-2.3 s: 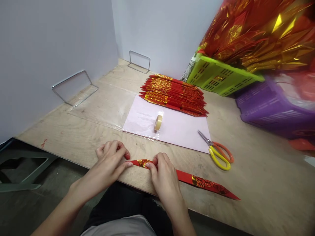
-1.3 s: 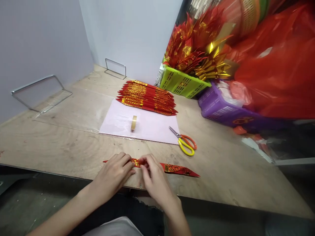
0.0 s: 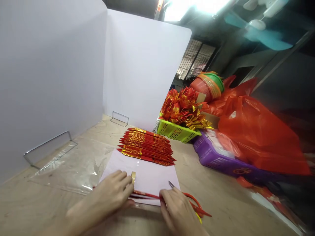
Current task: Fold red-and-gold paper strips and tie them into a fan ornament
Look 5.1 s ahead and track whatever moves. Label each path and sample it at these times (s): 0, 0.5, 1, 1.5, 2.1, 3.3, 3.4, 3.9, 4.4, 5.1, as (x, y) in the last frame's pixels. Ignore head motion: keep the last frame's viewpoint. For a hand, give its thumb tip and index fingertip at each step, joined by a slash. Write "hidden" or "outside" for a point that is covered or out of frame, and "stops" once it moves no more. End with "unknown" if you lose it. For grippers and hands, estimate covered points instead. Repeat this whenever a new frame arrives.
folded red-and-gold paper strip: (154, 197) (141, 163) (140, 167) (142, 166) (142, 168) (143, 159) (144, 157) (145, 157) (145, 157) (147, 153)
left hand: (135, 196)/(128, 194) (132, 159)/(132, 163) (136, 166)/(136, 168) (137, 167)/(140, 166) (134, 169)/(140, 167) (139, 156)/(137, 160) (139, 156)/(138, 159) (139, 155)/(140, 158) (139, 154)/(137, 154) (138, 150)/(135, 151)
right hand: (167, 199)/(161, 206) (149, 164)/(146, 165) (146, 157)/(144, 154) (144, 156)/(145, 159) (145, 151)/(144, 152) (146, 154)/(148, 152) (146, 153)/(148, 150) (148, 154)/(149, 160) (149, 154)/(150, 156) (162, 157)/(160, 157)

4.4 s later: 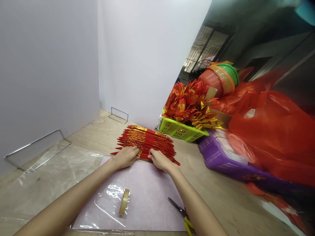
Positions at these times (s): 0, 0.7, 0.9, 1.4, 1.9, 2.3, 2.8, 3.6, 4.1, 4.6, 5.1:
yellow and orange scissors: (185, 216) (185, 216) (185, 216) (185, 216) (190, 217) (203, 203) stops
left hand: (138, 156)/(136, 156) (137, 151)/(133, 152) (137, 151)/(134, 152) (136, 150)/(135, 151) (136, 150)/(136, 149) (137, 152)/(137, 150) (137, 155)/(138, 153) (136, 154)/(136, 150) (136, 154)/(135, 149) (136, 154)/(135, 147) (136, 154)/(131, 144)
right hand: (149, 156)/(150, 159) (163, 159)/(161, 158) (164, 160)/(160, 160) (167, 164)/(166, 161) (203, 227)/(199, 217) (180, 180)/(176, 174) (160, 166)/(160, 160) (159, 159)/(156, 154) (159, 160)/(156, 156) stops

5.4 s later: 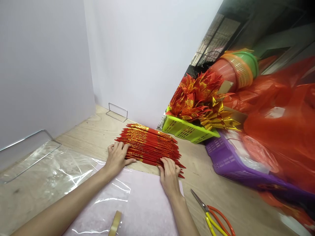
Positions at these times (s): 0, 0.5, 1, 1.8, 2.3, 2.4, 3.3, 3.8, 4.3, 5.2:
bundle of red-and-gold strips: hidden hidden hidden (144, 166) (145, 166) (145, 166) (145, 166) (145, 166) (144, 164) (142, 195)
left hand: (135, 156)/(130, 146) (133, 159)/(130, 145) (134, 162)/(132, 145) (137, 164)/(136, 167) (138, 163)/(136, 166) (138, 162)/(136, 166) (138, 163)/(137, 165) (138, 162)/(137, 164) (138, 161)/(140, 159) (115, 194)/(118, 177)
right hand: (162, 164)/(160, 159) (160, 166)/(155, 161) (157, 169)/(154, 170) (153, 162)/(151, 164) (152, 162)/(151, 165) (153, 162)/(151, 166) (152, 158)/(150, 160) (153, 161)/(149, 162) (149, 164)/(151, 166) (155, 196)/(149, 197)

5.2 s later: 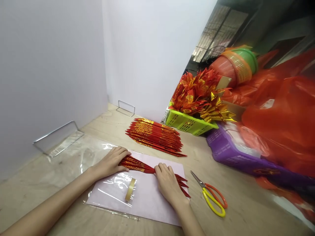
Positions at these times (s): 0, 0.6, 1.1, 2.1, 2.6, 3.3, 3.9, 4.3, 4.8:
bundle of red-and-gold strips: (150, 170) (149, 169) (148, 168) (149, 166) (147, 167) (148, 162) (159, 168) (146, 219) (139, 218)
pink paper sheet: (143, 187) (143, 187) (143, 187) (143, 187) (143, 187) (143, 186) (148, 170) (147, 176) (147, 176)
clear plastic bag: (81, 164) (81, 164) (81, 164) (81, 164) (81, 164) (82, 167) (102, 147) stops
left hand: (130, 167)/(131, 156) (121, 166)/(125, 149) (145, 166)/(144, 167) (143, 164)/(143, 167) (143, 164)/(143, 165) (111, 207)/(117, 181) (125, 179)/(128, 161) (104, 207)/(112, 182) (133, 216)/(132, 216)
right hand: (160, 171)/(156, 173) (157, 172)/(152, 168) (155, 165)/(154, 166) (156, 159)/(153, 162) (150, 169)/(152, 170) (154, 164)/(151, 165) (167, 175)/(161, 178) (161, 226)/(148, 219) (147, 223)/(140, 213)

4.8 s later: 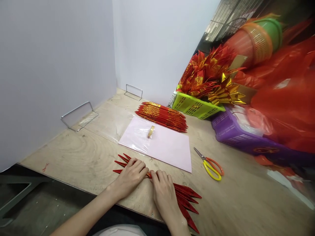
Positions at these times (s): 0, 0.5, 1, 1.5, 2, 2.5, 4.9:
bundle of red-and-gold strips: (150, 176) (151, 175) (154, 175) (156, 174) (157, 168) (167, 169) (178, 171)
left hand: (145, 173)/(144, 174) (137, 169)/(139, 167) (142, 171)/(143, 168) (147, 167)/(140, 169) (148, 162)/(144, 164) (140, 164)/(144, 159) (139, 151)/(140, 145)
right hand: (156, 180)/(150, 173) (154, 178)/(151, 170) (158, 177)/(154, 172) (174, 162)/(171, 164) (162, 172)/(159, 168) (179, 181)/(175, 166) unknown

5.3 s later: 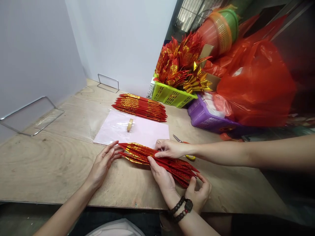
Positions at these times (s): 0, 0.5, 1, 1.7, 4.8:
bundle of red-and-gold strips: (156, 161) (157, 156) (153, 156) (156, 154) (137, 167)
left hand: (115, 148)/(118, 141) (115, 148)/(118, 141) (116, 148)/(118, 142) (115, 149)/(116, 141) (121, 152)/(120, 154)
right hand: (155, 157)/(156, 156) (162, 151)/(163, 155) (157, 155)/(152, 153) (166, 149)/(156, 146) unknown

